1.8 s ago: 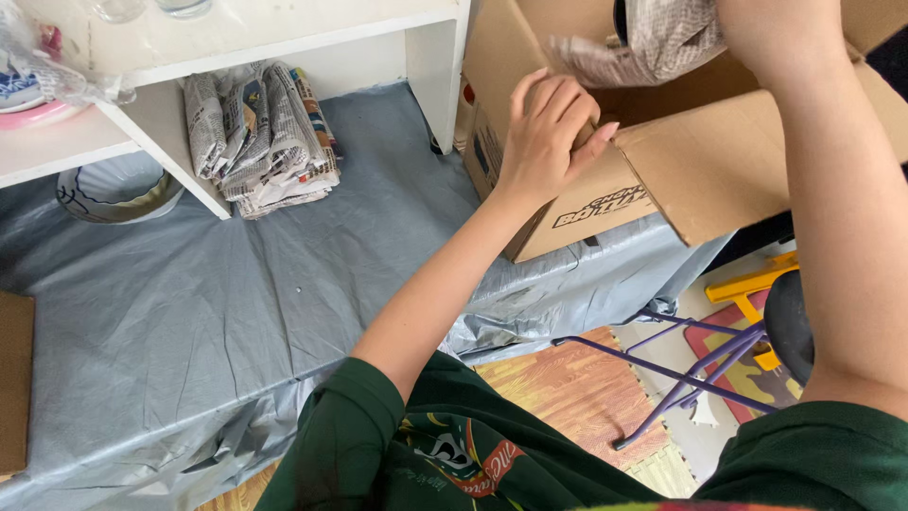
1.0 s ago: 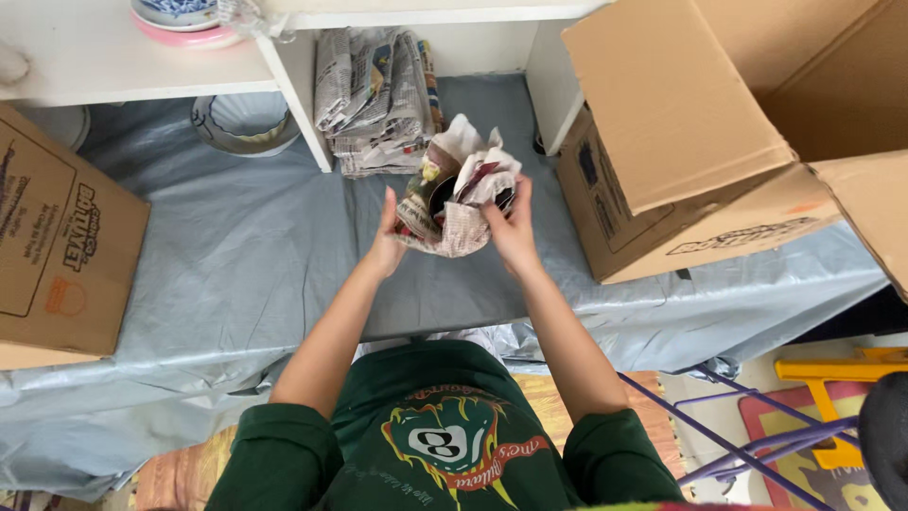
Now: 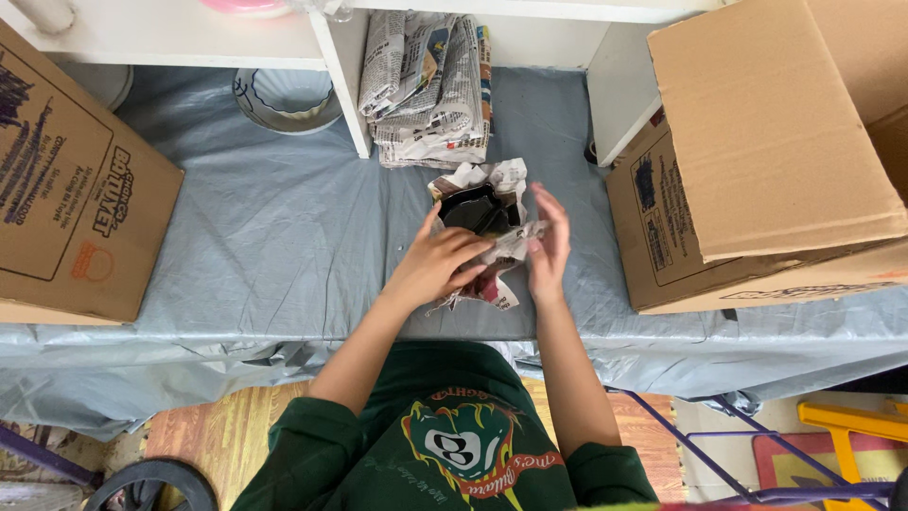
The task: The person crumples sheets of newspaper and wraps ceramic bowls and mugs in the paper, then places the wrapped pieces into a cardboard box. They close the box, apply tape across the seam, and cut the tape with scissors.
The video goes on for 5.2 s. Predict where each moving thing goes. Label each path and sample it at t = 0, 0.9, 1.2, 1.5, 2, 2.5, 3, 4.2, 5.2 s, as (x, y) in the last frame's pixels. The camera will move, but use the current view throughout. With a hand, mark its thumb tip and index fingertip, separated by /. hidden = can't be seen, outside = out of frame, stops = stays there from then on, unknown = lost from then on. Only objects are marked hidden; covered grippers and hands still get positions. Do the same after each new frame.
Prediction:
black ceramic dish: (472, 212) (467, 208) (416, 189) (171, 65) (170, 6) (121, 14) stops
newspaper sheet with dark photo: (482, 244) (489, 253) (490, 248) (498, 250) (533, 192) (494, 242) (477, 236) (461, 213) (463, 229)
left hand: (482, 269)/(488, 243) (468, 280)/(479, 262) (477, 271)/(487, 251) (495, 264)/(501, 245) (499, 262)/(502, 236) (474, 260)/(480, 241) (448, 262)/(455, 228) (436, 231)/(435, 196) (440, 224)/(425, 211)
right hand: (526, 238)/(537, 201) (491, 227)/(488, 218) (445, 216)/(444, 199) (230, 99)/(218, 84) (214, 29)/(197, 16) (427, 184)/(413, 131) (498, 316)/(478, 261) (495, 240)/(507, 217) (500, 227)/(511, 209)

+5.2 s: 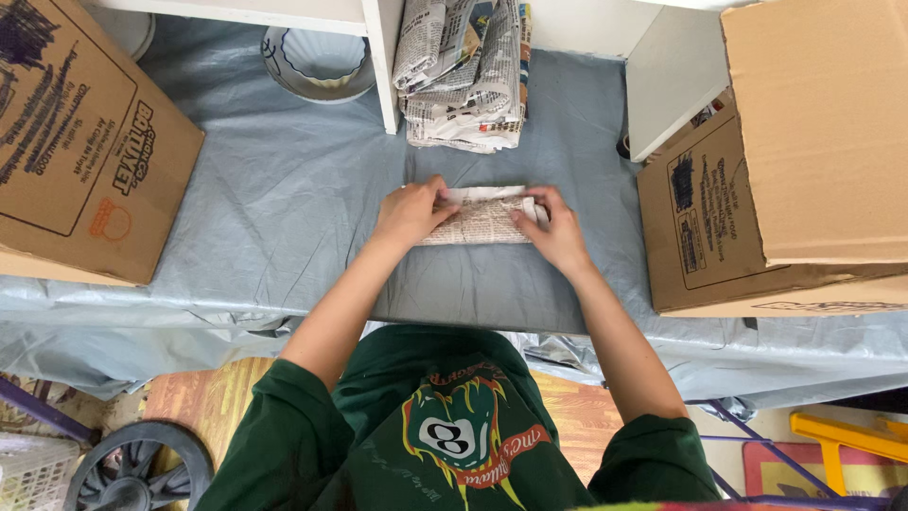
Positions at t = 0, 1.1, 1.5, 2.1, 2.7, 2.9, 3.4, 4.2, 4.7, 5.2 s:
newspaper sheet with dark photo: (480, 216) (509, 87) (457, 67) (457, 93) (454, 98) (450, 100) (435, 109) (429, 72) stops
cardboard box with loose flaps: (787, 170) (787, 170) (787, 170) (787, 170) (787, 170) (787, 170) (787, 170) outside (901, 278) outside
left hand: (457, 208)/(442, 195) (452, 110)/(446, 66) (469, 146)/(463, 111) (476, 153)/(468, 116) (480, 152)/(453, 110) (472, 153)/(450, 117) (449, 160)/(434, 126) (755, 193)/(766, 171) (671, 339)/(661, 322) (681, 345)/(675, 327)
right hand: (517, 217)/(529, 199) (537, 120)/(551, 91) (446, 58)/(453, 43) (438, 59)/(430, 13) (419, 70)/(427, 16) (418, 79)/(426, 45) (418, 42)/(425, 15) outside (707, 321)/(696, 280) (660, 326)/(641, 295)

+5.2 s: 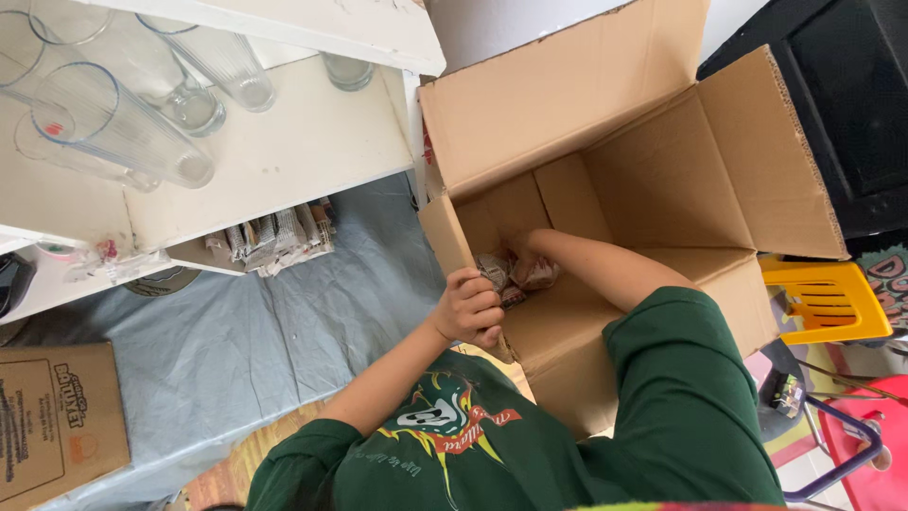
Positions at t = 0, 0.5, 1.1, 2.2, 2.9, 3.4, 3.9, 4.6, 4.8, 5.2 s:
cardboard box with loose flaps: (603, 220) (602, 199) stops
newspaper sheet with red and yellow print: (532, 270) (513, 180) (341, 275) (296, 303) stops
round grey newspaper-wrapped bundle: (491, 270) hidden hidden (488, 171) (371, 283) (369, 298) (369, 280) (351, 289) stops
small reddish newspaper bundle: (511, 294) (511, 294) hidden hidden hidden hidden (507, 204) (372, 273) (378, 271) (369, 276)
left hand: (501, 325)/(494, 314) (453, 230)/(465, 175) (367, 298)/(331, 267) (360, 270)/(331, 241) (364, 290)/(339, 277) (362, 298)/(333, 300) (374, 290)/(347, 286) (379, 275)/(365, 261) (382, 277)/(371, 256) (400, 247)/(420, 247)
right hand: (521, 288)/(508, 265) (518, 226)/(515, 150) (532, 239)/(526, 209) (510, 203)/(520, 164) (539, 226)/(542, 221) (504, 249)/(495, 242) (513, 232)/(495, 183) (428, 338)/(392, 265) (480, 360)/(461, 287) (744, 353)/(776, 356)

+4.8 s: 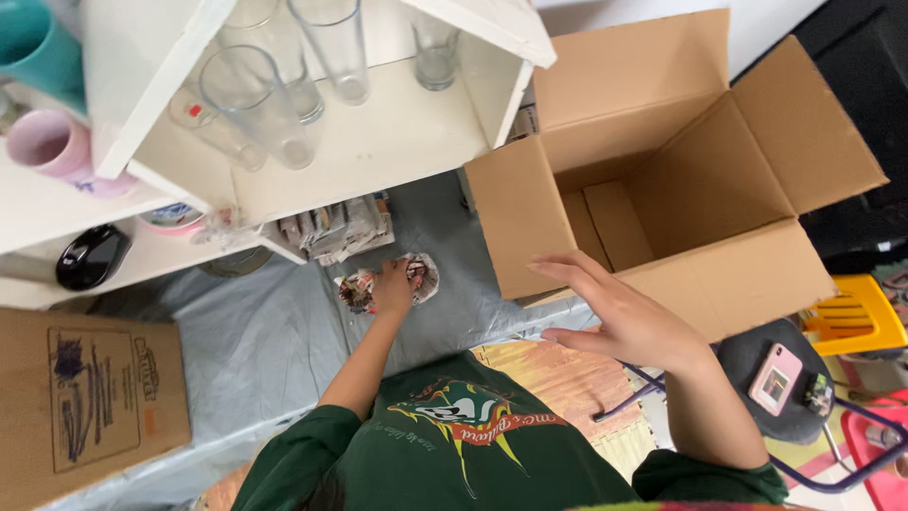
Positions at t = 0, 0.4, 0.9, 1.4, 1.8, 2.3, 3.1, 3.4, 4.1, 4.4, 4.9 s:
cardboard box with loose flaps: (655, 192) (655, 192) (647, 196) (645, 188) (644, 175) (637, 191) (636, 212) (664, 271) (716, 186) (720, 188) (723, 162)
left hand: (418, 279)/(408, 258) (443, 247)/(459, 249) (511, 227)/(500, 189) (579, 291)/(584, 233) (590, 299)/(599, 265) (543, 149)/(514, 109) (592, 270)/(578, 218) (619, 347)/(628, 303) (658, 131)/(677, 86) (660, 128)/(671, 87) (667, 187)/(686, 140)
right hand: (552, 336)/(538, 266) (786, 345)/(815, 350) (755, 328)/(726, 295) (829, 211)/(834, 198) (830, 172)/(813, 166) (792, 187)/(773, 189) (736, 209)/(765, 209) (793, 315)/(794, 311) (724, 279)/(793, 282) (701, 271)/(780, 259) (723, 228)/(787, 224)

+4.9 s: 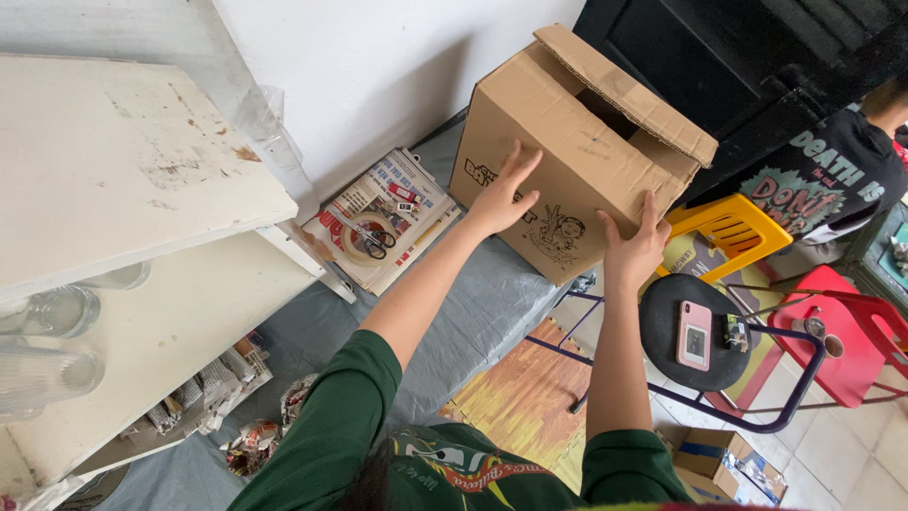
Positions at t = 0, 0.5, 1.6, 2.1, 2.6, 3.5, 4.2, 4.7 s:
cardboard box with loose flaps: (575, 156) (524, 109) (486, 143) stops
newspaper sheet with red and yellow print: (251, 447) (251, 447) (277, 433) (267, 440) (271, 441) (307, 461) (287, 485) outside
round grey newspaper-wrapped bundle: (298, 400) (298, 400) (332, 387) (320, 377) stops
left hand: (537, 195)/(535, 146) (504, 244)/(503, 210) (339, 416)/(283, 405) (321, 402)/(273, 389) (309, 385)/(281, 380) (297, 382)/(291, 381) (254, 454)/(256, 444) (339, 454)/(327, 447)
right hand: (601, 215)/(651, 193) (532, 179)/(564, 152) (369, 383)/(360, 341) (352, 363)/(351, 330) (336, 350)/(348, 322) (320, 431)/(303, 402) (334, 420)/(322, 398) (358, 467)/(341, 454)

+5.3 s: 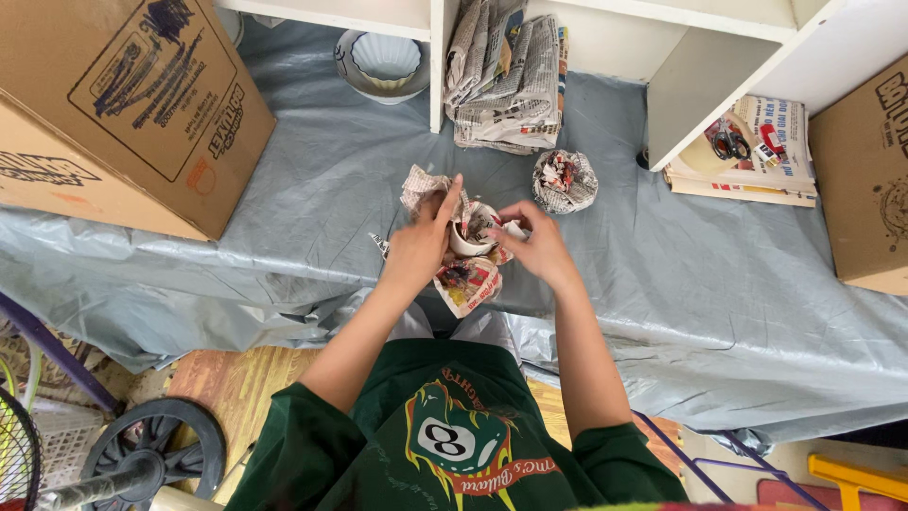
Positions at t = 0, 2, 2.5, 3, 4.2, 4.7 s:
newspaper sheet with red and yellow print: (457, 248) (451, 229) (452, 227) (449, 225) (450, 220) (467, 226)
white ceramic cup: (474, 230) (355, 57) hidden hidden hidden hidden
left hand: (446, 233)/(454, 180) (393, 91)/(337, 36) unknown
right hand: (491, 234)/(503, 219) (478, 262)/(502, 218) (478, 264)/(497, 223) (480, 266)/(499, 222) (475, 311)/(445, 274) (530, 256)/(528, 246)

